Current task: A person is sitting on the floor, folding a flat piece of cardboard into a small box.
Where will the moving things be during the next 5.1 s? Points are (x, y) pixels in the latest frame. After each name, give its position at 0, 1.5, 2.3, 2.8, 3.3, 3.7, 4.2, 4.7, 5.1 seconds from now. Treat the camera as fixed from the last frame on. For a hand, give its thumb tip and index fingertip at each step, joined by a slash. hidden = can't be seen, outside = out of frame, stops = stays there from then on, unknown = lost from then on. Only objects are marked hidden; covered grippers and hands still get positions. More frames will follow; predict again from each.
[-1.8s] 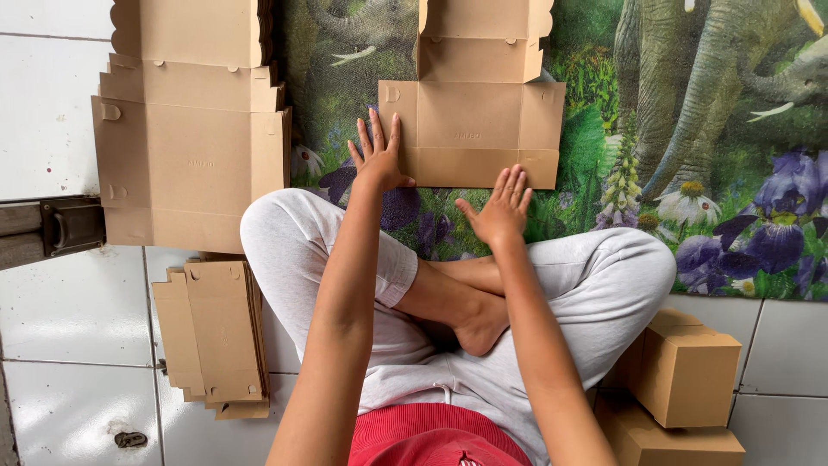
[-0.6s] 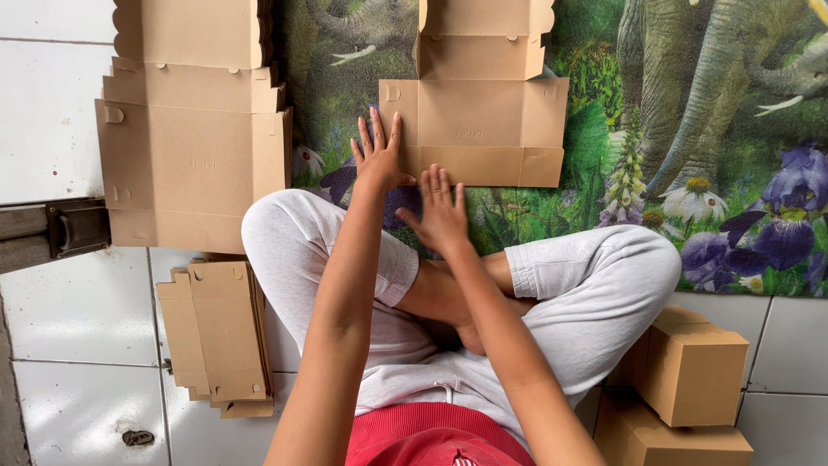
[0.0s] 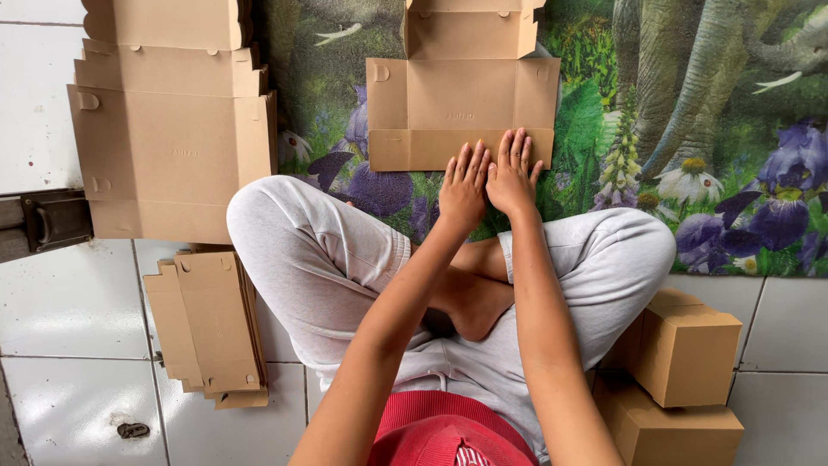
brown cardboard box blank with scalloped lid: (466, 78) (465, 74) (470, 101) (484, 72) (487, 41) (501, 30) (512, 97) (515, 108) (522, 104)
left hand: (485, 189)/(487, 154) (418, 170)/(424, 132) (428, 197)/(431, 185) (471, 132)/(436, 114) (465, 69)/(416, 55) (455, 94)/(455, 87) (440, 96)/(441, 87) (451, 201)/(476, 135) (486, 183)/(512, 174)
right hand: (492, 165)/(508, 134) (492, 151)/(509, 122) (507, 203)/(492, 179) (513, 124)/(518, 123) (519, 55)/(540, 38) (520, 132)/(544, 121) (586, 152)/(593, 137) (609, 135)/(621, 119) (606, 134)/(621, 116)

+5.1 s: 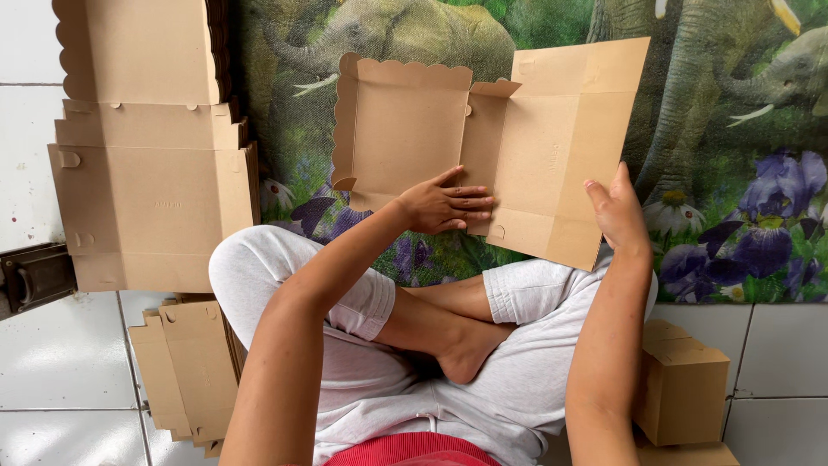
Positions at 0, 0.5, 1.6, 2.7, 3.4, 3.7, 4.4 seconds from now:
brown cardboard box blank with scalloped lid: (498, 149) (499, 145) (436, 138) (445, 139) (447, 139) stops
left hand: (467, 226)/(492, 217) (510, 116)/(509, 78) (424, 165)/(397, 143) (434, 156)/(420, 126) (441, 128)/(425, 89) stops
right hand: (583, 178)/(596, 160) (568, 182)/(595, 147) (445, 158)/(472, 124) (468, 153)/(504, 126) (475, 135)/(511, 105) (456, 202)/(494, 175) (462, 210)/(490, 180)

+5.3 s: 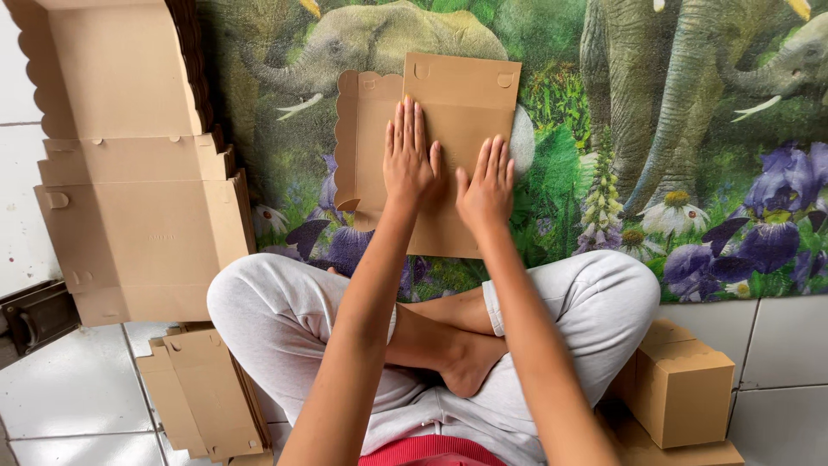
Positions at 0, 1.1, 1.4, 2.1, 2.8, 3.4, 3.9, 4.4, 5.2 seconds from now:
left hand: (438, 144)/(417, 107) (439, 194)/(412, 164) (444, 248)/(405, 221) (357, 194)/(335, 183) (391, 228)/(369, 180) (403, 134)/(368, 94) (400, 191)/(369, 156) (398, 140)/(370, 102) (386, 180)/(368, 159)
right hand: (458, 171)/(488, 141) (457, 189)/(493, 162) (447, 240)/(486, 211) (454, 236)/(461, 209) (450, 243)/(458, 210) (448, 242)/(456, 204) (447, 244)/(458, 205) (446, 242)/(456, 203) (399, 182)/(441, 147)

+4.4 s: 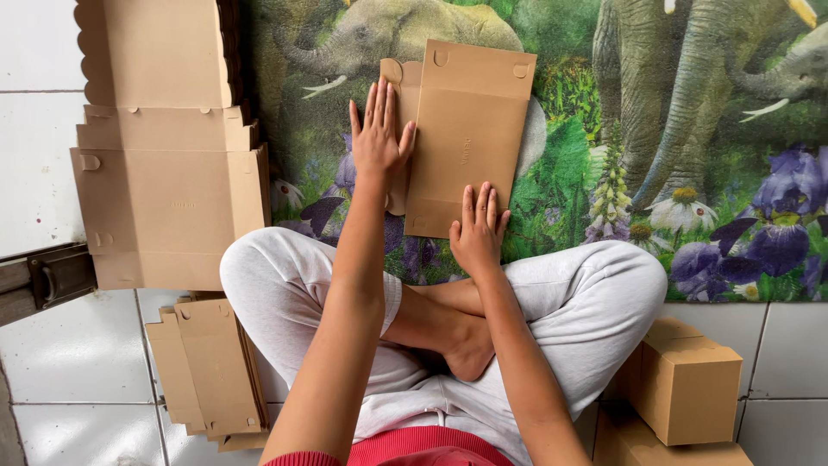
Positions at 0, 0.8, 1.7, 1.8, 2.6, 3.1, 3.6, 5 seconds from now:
brown cardboard box blank with scalloped lid: (458, 138) (457, 139) (482, 154) (472, 148) (483, 140) (476, 136) (481, 130) (477, 129)
left hand: (415, 123)/(391, 85) (402, 163)/(385, 141) (357, 126)/(346, 123) (356, 124)/(341, 109) (508, 180)/(506, 164) (450, 143)/(430, 106) (452, 113)/(430, 71) (448, 169)/(409, 143)
right hand: (456, 225)/(468, 187) (413, 167)/(455, 133) (562, 189)/(569, 153) (538, 184)/(542, 148) (516, 179)/(515, 150) (455, 176)/(485, 142) (451, 153)/(497, 119) (458, 151)/(495, 121)

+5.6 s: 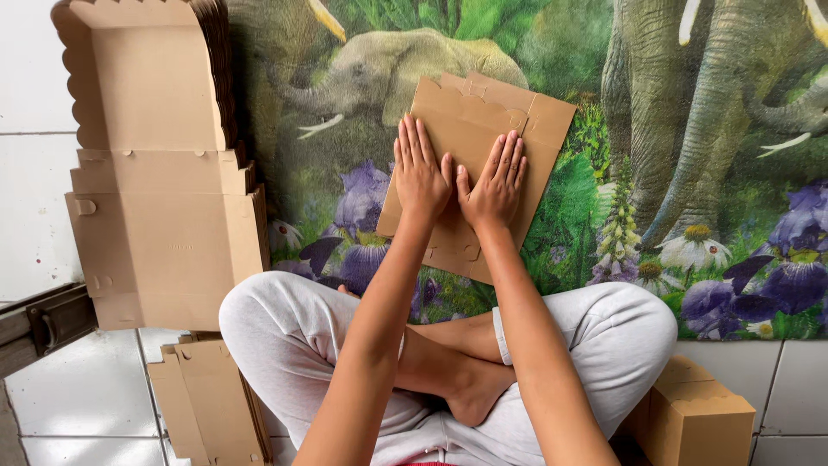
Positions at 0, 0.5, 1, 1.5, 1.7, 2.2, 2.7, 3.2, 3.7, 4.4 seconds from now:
brown cardboard box blank with scalloped lid: (474, 171) (473, 176) (471, 179) (472, 176) (461, 160) (461, 166) (422, 190) (447, 170) (446, 159) (455, 175)
left hand: (450, 155)/(419, 122) (447, 194)/(418, 163) (454, 260)/(419, 231) (465, 277)/(442, 268) (440, 255)/(411, 244) (468, 257)/(444, 240) (383, 265)/(378, 243) (338, 163)/(309, 124) (371, 252)/(355, 246) (388, 271)/(377, 259)
right hand: (461, 167)/(502, 136) (460, 176)/(499, 145) (458, 244)/(484, 215) (517, 222)/(538, 219) (492, 238)/(493, 237) (495, 249)/(495, 244) (494, 262)/(493, 220) (463, 307)/(467, 277) (487, 285)/(519, 258) (493, 289)/(504, 247)

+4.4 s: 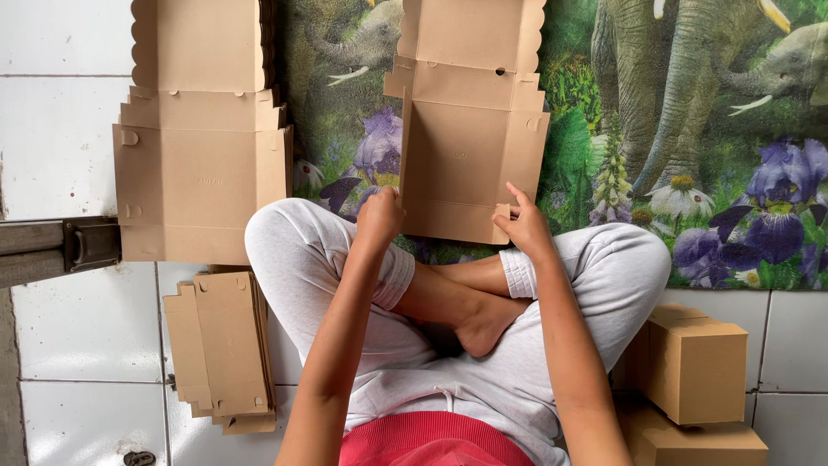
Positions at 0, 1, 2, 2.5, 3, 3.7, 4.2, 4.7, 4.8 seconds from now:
brown cardboard box blank with scalloped lid: (466, 116) (462, 97) (453, 126) (448, 127) (447, 127) stops
left hand: (401, 212)/(392, 201) (401, 160)/(393, 161) (398, 201)/(370, 162) (486, 241)/(483, 229) (477, 228)/(482, 224) (477, 224)/(475, 212) stops
right hand: (499, 221)/(509, 185) (507, 168)/(512, 182) (489, 206)/(498, 221) (478, 211)/(495, 237) (486, 230)/(489, 232) (491, 222)/(491, 228) (484, 219)/(485, 228) stops

